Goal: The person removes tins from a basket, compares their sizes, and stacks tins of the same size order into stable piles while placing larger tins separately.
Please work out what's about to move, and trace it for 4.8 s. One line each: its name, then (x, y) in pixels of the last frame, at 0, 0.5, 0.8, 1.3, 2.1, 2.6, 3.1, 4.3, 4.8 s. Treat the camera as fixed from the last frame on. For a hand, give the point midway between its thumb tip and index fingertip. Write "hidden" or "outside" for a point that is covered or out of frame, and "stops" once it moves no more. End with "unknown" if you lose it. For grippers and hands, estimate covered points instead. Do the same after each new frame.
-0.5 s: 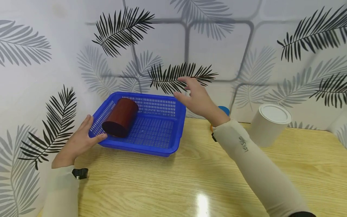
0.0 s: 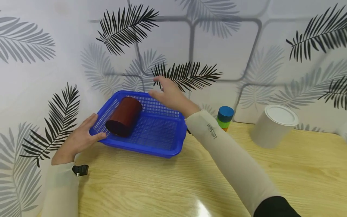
dark red cylindrical tin: (124, 116) (124, 116) (124, 116) (122, 117) (118, 118) (119, 111) (129, 89) (187, 118) (214, 125)
right hand: (154, 87) (146, 91) (142, 96) (138, 104) (128, 104) (125, 97) (137, 75) (193, 112) (221, 119)

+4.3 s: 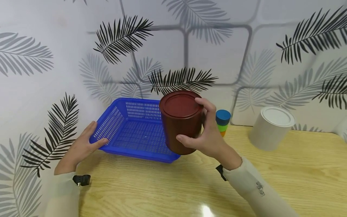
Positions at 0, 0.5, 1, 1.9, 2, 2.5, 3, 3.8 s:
dark red cylindrical tin: (182, 122) (208, 128) (234, 139) (283, 151) (287, 153) (289, 160) (292, 160) (293, 160)
right hand: (188, 117) (215, 123) (242, 136) (287, 148) (292, 150) (291, 156) (295, 159) (296, 150)

